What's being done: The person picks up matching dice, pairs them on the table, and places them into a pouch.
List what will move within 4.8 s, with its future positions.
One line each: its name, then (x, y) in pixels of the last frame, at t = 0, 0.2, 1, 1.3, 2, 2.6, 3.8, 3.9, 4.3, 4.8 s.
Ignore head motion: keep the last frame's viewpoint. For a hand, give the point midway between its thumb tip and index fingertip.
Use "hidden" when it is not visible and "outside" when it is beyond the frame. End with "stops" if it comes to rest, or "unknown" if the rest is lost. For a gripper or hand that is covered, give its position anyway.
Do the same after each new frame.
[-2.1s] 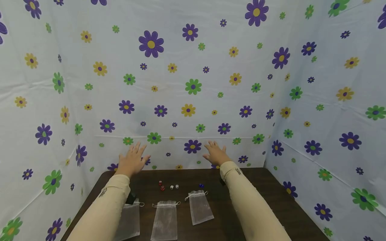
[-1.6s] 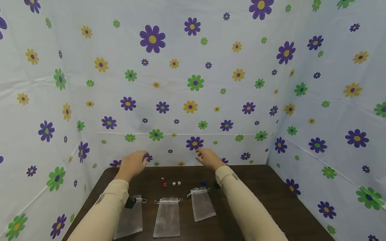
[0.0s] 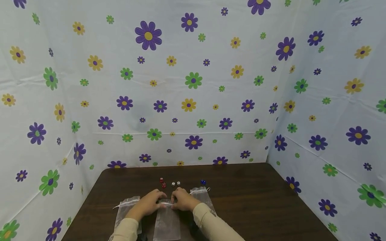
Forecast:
sheer white drawstring pouch: (167, 222) (167, 221) (168, 217) (164, 214) (165, 190) (163, 197) (165, 203) stops
left hand: (166, 206) (165, 206) (160, 202) (160, 198) (158, 186) (157, 200) (157, 215) stops
right hand: (171, 209) (170, 206) (170, 201) (169, 203) (169, 188) (169, 199) (170, 213) stops

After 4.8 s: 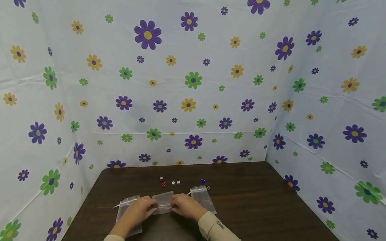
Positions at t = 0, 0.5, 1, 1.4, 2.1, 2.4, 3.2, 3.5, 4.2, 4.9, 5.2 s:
right hand: (169, 213) (168, 213) (167, 211) (166, 205) (173, 188) (173, 185) (175, 184) (176, 184) (177, 184) (177, 185) (174, 185)

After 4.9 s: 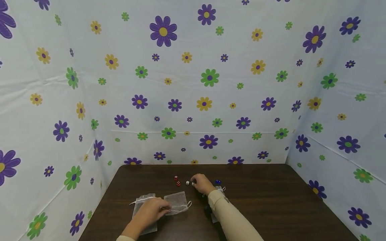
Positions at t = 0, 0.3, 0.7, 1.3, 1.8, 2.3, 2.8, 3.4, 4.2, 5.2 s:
white die: (188, 183) (188, 183) (187, 183) (190, 179) (193, 184) stops

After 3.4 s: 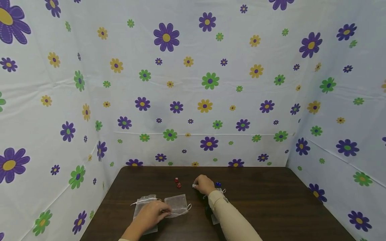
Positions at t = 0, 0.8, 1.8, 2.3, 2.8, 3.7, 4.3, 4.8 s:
white die: (194, 185) (195, 187) (195, 187) (195, 187) (195, 186) (194, 181) (191, 182) (185, 186)
right hand: (193, 189) (195, 190) (195, 190) (194, 191) (194, 189) (192, 185) (189, 185) (183, 190)

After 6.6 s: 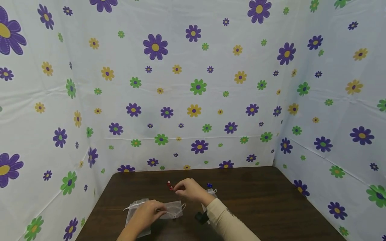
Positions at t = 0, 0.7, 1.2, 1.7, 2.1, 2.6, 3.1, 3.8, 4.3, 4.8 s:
white die: (190, 189) (190, 189) (190, 189) (191, 189) (191, 188) (191, 189) (191, 189) (190, 188) (188, 185) (178, 186)
right hand: (174, 195) (188, 187) (190, 188) (190, 190) (190, 191) (190, 192) (190, 192) (189, 191) (186, 188) (176, 190)

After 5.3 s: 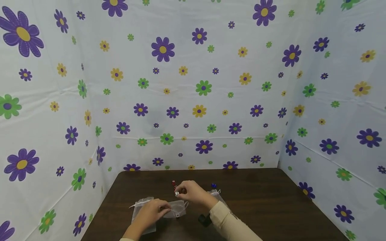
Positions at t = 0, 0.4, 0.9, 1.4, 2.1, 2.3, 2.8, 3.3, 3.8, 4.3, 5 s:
white die: (177, 193) (177, 211) (179, 214) (179, 209) (179, 213) stops
left hand: (169, 213) (169, 212) (169, 211) (166, 205) (164, 196) (163, 194) (159, 196) (157, 199) (156, 199) (155, 200) (151, 200)
right hand: (175, 197) (176, 206) (181, 214) (181, 204) (180, 198) (179, 195) (183, 196) (185, 197) (187, 197) (186, 197) (186, 194)

